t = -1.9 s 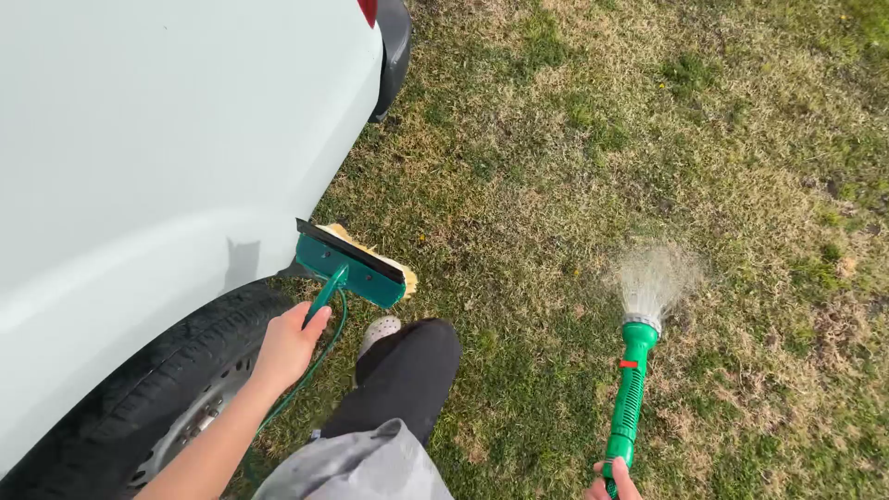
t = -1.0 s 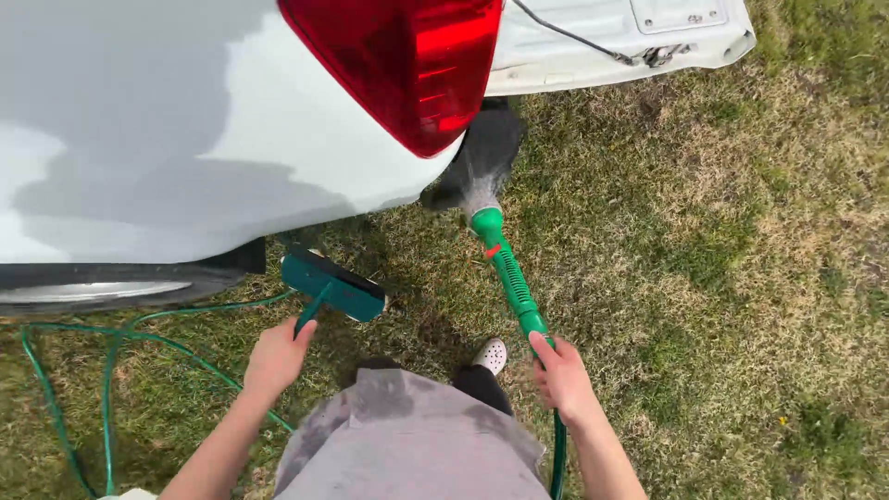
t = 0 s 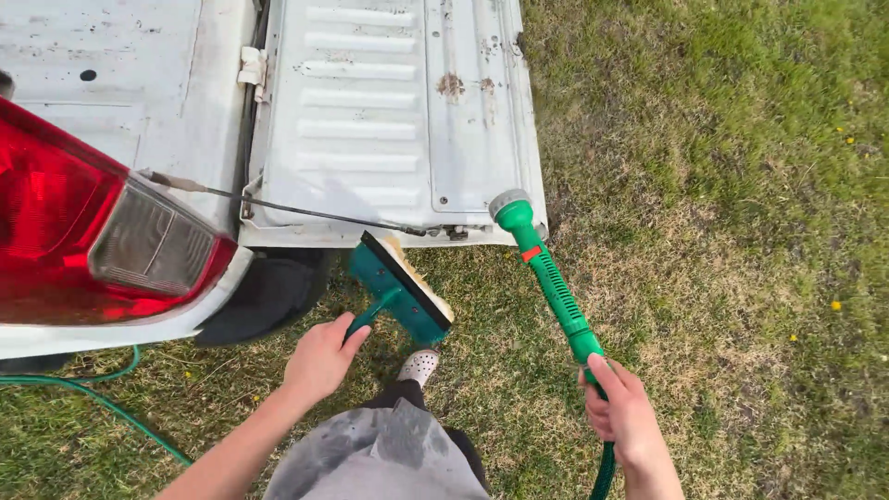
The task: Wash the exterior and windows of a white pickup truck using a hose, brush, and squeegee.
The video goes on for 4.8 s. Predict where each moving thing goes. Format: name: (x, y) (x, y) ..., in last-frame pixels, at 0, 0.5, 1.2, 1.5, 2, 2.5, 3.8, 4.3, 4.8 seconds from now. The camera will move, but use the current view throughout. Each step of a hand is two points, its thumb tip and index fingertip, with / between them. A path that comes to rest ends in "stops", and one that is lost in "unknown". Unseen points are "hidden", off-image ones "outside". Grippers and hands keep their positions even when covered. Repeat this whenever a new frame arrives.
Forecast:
teal scrub brush with squeegee: (399, 290) (388, 271) (386, 191) (366, 46) (415, 57) (499, 35) outside (304, 27) outside
green hose with spray wand: (549, 278) (568, 153) (486, 104) (550, 58) (568, 64) (585, 31) outside outside outside
left hand: (366, 333)/(353, 336) (399, 318)/(390, 330) (391, 228)/(382, 256) (370, 78)/(368, 109) (421, 81)/(418, 115) (506, 55)/(495, 85) outside (321, 30)/(336, 68) (325, 2)/(341, 39)
right hand: (592, 363)/(580, 386) (618, 187)/(628, 208) (552, 118)/(563, 137) (613, 92)/(611, 117) (637, 84)/(636, 107) (644, 39)/(645, 59) outside unknown

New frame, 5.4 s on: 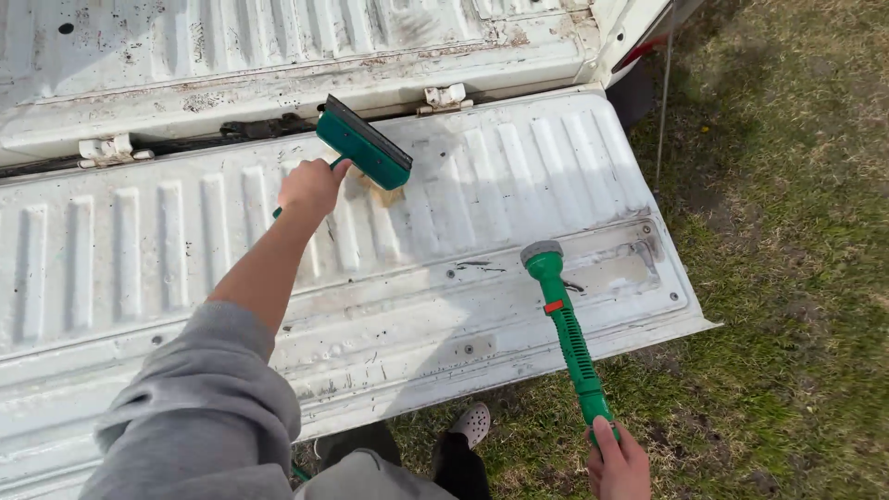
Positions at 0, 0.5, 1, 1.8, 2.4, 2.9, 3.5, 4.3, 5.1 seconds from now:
teal scrub brush with squeegee: (361, 147) (388, 141) (505, 215) (480, 294) outside outside outside (28, 387) (207, 381)
green hose with spray wand: (568, 331) (621, 367) (659, 392) (622, 385) (405, 440) outside outside (370, 436) (510, 370)
left hand: (350, 161)/(328, 185) (379, 154)/(349, 185) (488, 227)/(448, 239) (464, 315)/(427, 338) outside outside outside (12, 437)/(45, 460) (197, 432)/(204, 455)

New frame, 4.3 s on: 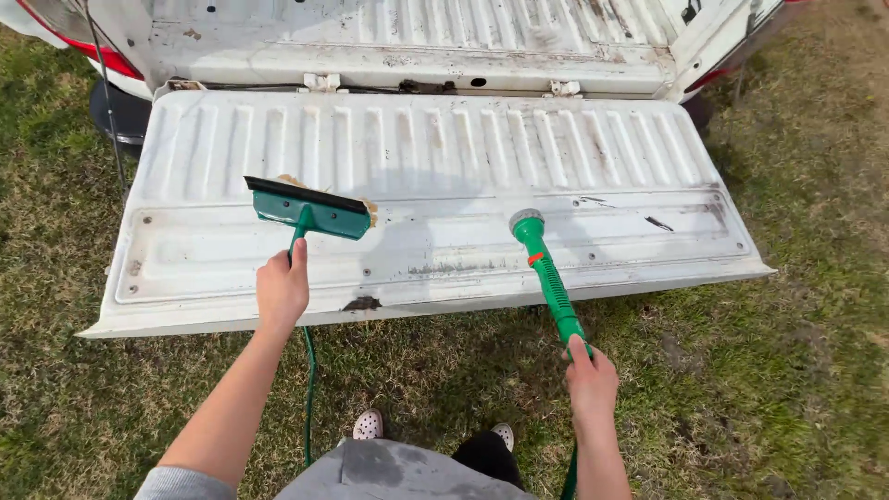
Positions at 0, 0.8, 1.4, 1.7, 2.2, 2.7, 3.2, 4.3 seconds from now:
teal scrub brush with squeegee: (310, 211) (430, 227) (261, 223) (256, 231) (262, 216) (397, 183) (750, 245) outside
green hose with spray wand: (547, 276) (637, 254) (457, 198) (499, 175) (384, 176) (668, 244) outside outside
left hand: (299, 241)/(296, 275) (426, 258)/(411, 288) (261, 254)/(267, 291) (258, 261)/(266, 298) (259, 249)/(266, 288) (390, 211)/(381, 242) (733, 259)/(699, 279) outside/(882, 135)
right hand: (575, 338)/(565, 357) (659, 307)/(650, 326) (496, 240)/(496, 262) (523, 212)/(522, 235) (427, 197)/(437, 223) (683, 291)/(667, 310) outside outside

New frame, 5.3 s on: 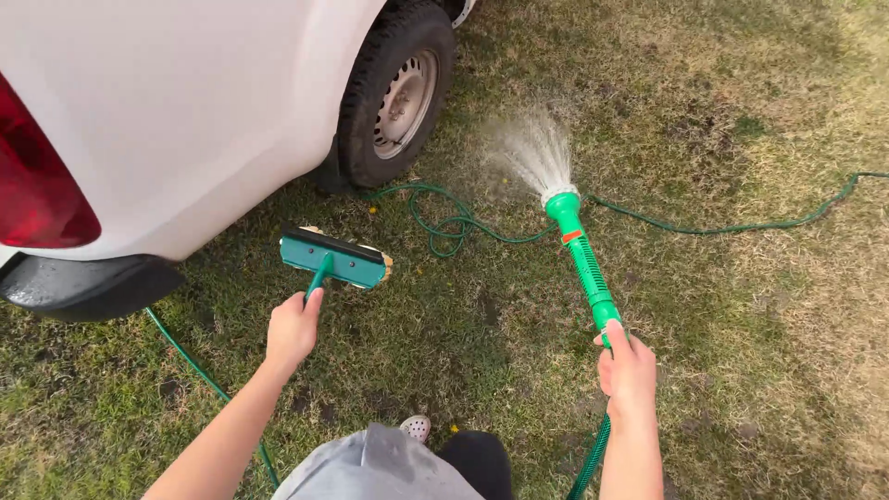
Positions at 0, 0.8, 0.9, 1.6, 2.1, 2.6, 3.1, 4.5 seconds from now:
teal scrub brush with squeegee: (332, 260) (395, 179) (392, 161) (424, 86) (420, 80) (412, 47) (388, 55) (451, 75)
green hose with spray wand: (583, 258) (521, 83) (500, 87) (514, 55) (494, 22) (494, 67) (492, 98) (491, 99)
left hand: (318, 287)/(311, 313) (413, 200)/(413, 220) (408, 182)/(405, 199) (434, 99)/(433, 115) (432, 94)/(430, 111) (414, 63)/(403, 65) (389, 66)/(379, 64) (446, 84)/(444, 85)
right hand: (613, 325)/(599, 341) (547, 102)/(550, 118) (532, 100)/(536, 117) (531, 68)/(537, 83) (523, 38)/(526, 56) (520, 79)/(523, 94) (516, 110)/(516, 119) (506, 109)/(505, 118)

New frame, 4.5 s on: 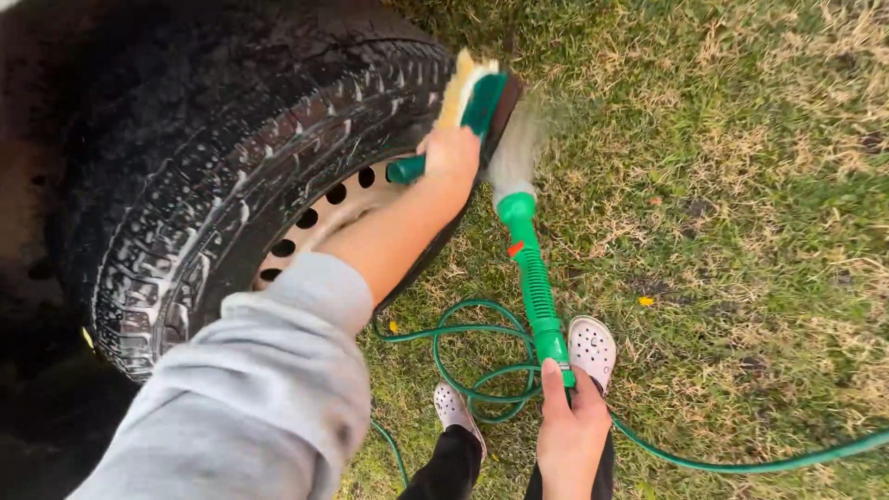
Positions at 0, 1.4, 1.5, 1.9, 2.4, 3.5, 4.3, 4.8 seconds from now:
teal scrub brush with squeegee: (472, 108) (333, 280) (364, 252) (370, 282) (349, 264) (345, 247) (317, 306) (429, 236)
green hose with spray wand: (533, 278) (505, 331) (491, 336) (493, 331) (490, 327) (483, 336) (492, 319) (497, 327)
left hand: (454, 153)/(453, 150) (325, 309)/(304, 317) (361, 279)/(348, 288) (364, 298)/(347, 296) (349, 291)/(331, 291) (352, 281)/(336, 298) (332, 327)/(337, 312) (431, 256)/(420, 258)
right hand: (552, 366)/(551, 380) (509, 398)/(526, 407) (497, 393)/(518, 401) (496, 389)/(521, 397) (492, 387)/(512, 397) (492, 393)/(515, 400) (516, 391)/(525, 394) (519, 403)/(527, 403)

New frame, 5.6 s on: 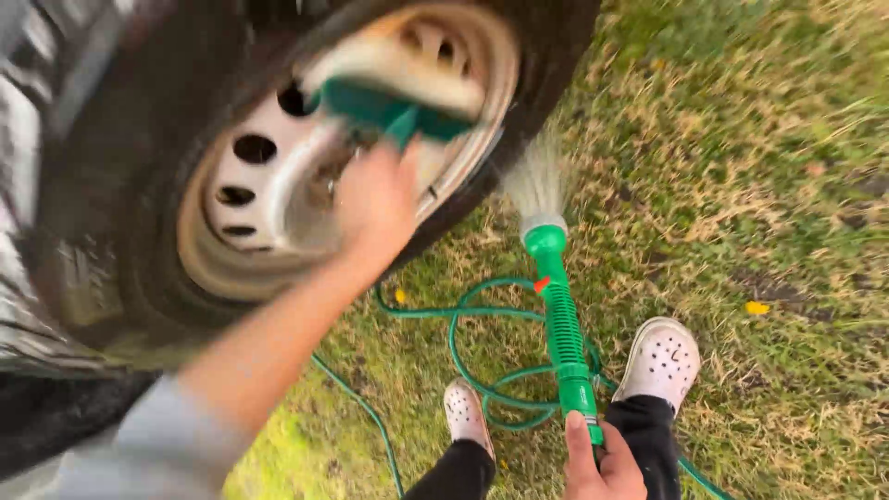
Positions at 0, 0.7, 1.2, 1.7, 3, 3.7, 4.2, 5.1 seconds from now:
teal scrub brush with squeegee: (396, 104) (410, 135) (342, 207) (400, 173) (353, 261) (277, 365) (278, 400) hidden
green hose with spray wand: (561, 319) (594, 310) (534, 320) (531, 327) (512, 323) (365, 337) (360, 409) hidden
left hand: (417, 151)/(396, 172) (424, 183)/(421, 197) (360, 251)/(345, 261) (411, 212)/(392, 220) (360, 300)/(348, 308) (278, 414)/(269, 418) (276, 441)/(267, 448) unknown
right hand: (573, 416)/(578, 424) (597, 405)/(597, 416) (542, 413)/(567, 412) (541, 422)/(567, 426) (531, 424)/(546, 430) outside outside unknown

